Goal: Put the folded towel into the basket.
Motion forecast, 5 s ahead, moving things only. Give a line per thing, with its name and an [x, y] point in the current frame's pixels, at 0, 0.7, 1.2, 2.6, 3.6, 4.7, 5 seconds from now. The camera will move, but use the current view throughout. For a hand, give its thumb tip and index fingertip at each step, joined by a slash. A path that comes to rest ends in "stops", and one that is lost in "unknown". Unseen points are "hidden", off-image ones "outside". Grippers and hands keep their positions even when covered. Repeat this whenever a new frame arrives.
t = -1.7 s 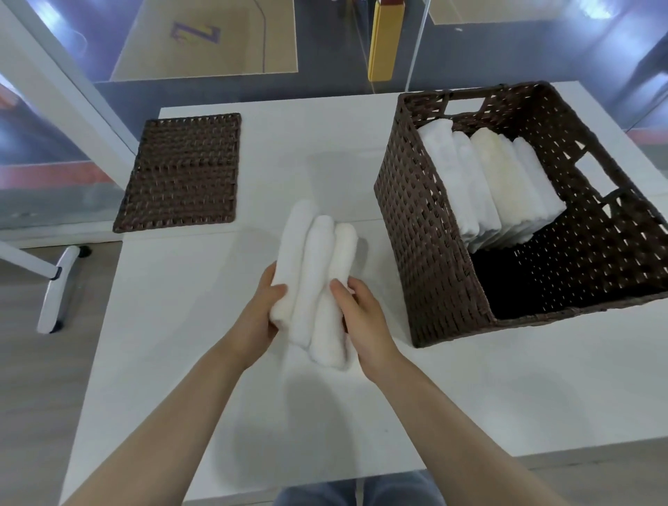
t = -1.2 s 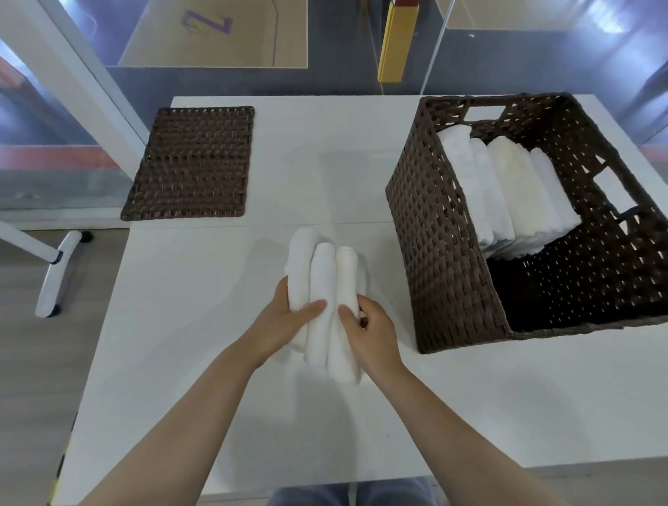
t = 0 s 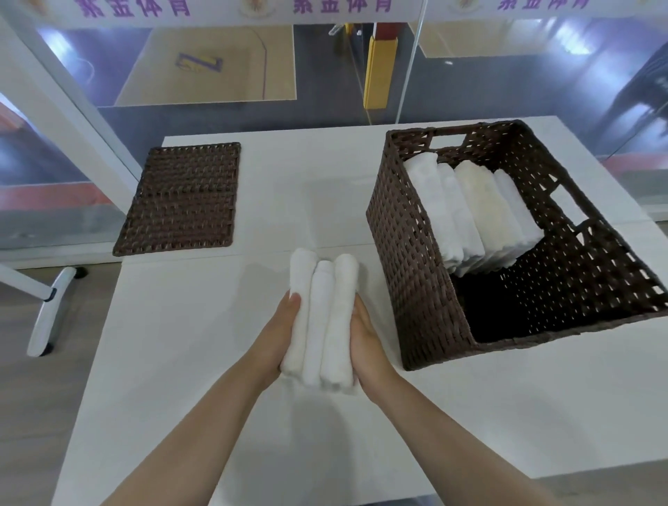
stack of folded white towels: [322, 318] [466, 187] [577, 246] [500, 297] [504, 295] [514, 297] [514, 297]
left hand: [303, 290]/[315, 287] [481, 143]/[463, 77] [653, 199]/[631, 168] [552, 296]/[527, 269] [498, 316]/[494, 255] [388, 258]/[383, 220] [272, 299]/[265, 267]
right hand: [341, 292]/[331, 286] [507, 152]/[549, 102] [649, 213]/outside [529, 302]/[531, 257] [525, 307]/[510, 259] [428, 237]/[418, 218] [303, 282]/[296, 267]

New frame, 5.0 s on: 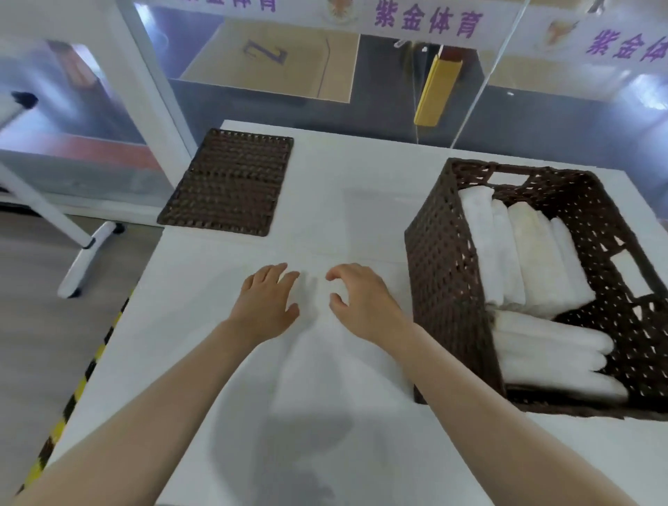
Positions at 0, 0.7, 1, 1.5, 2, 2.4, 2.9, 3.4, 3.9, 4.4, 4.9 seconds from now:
flat brown woven lid: [232, 180] [232, 180] [232, 180] [247, 215] [310, 280] [301, 298] [293, 267] [438, 261] [536, 283] [533, 277] [522, 276]
brown wicker basket: [538, 292] [538, 292] [538, 292] [538, 292] [538, 292] [538, 292] [538, 292] [538, 292] [538, 292] [531, 408] [513, 403]
left hand: [298, 302]/[296, 268] [218, 327]/[217, 304] [215, 330]/[217, 305] [208, 321]/[198, 299] [241, 334]/[235, 312] [226, 332]/[236, 323] [215, 339]/[227, 328] [382, 341]/[393, 323] [507, 354]/[525, 343] [516, 346]/[519, 317] [484, 327]/[486, 300]
right hand: [333, 293]/[328, 276] [258, 257]/[257, 232] [254, 253]/[254, 230] [290, 284]/[285, 268] [355, 353]/[350, 340] [352, 339]/[361, 329] [365, 303]/[375, 282] [617, 321]/[616, 302] outside outside outside

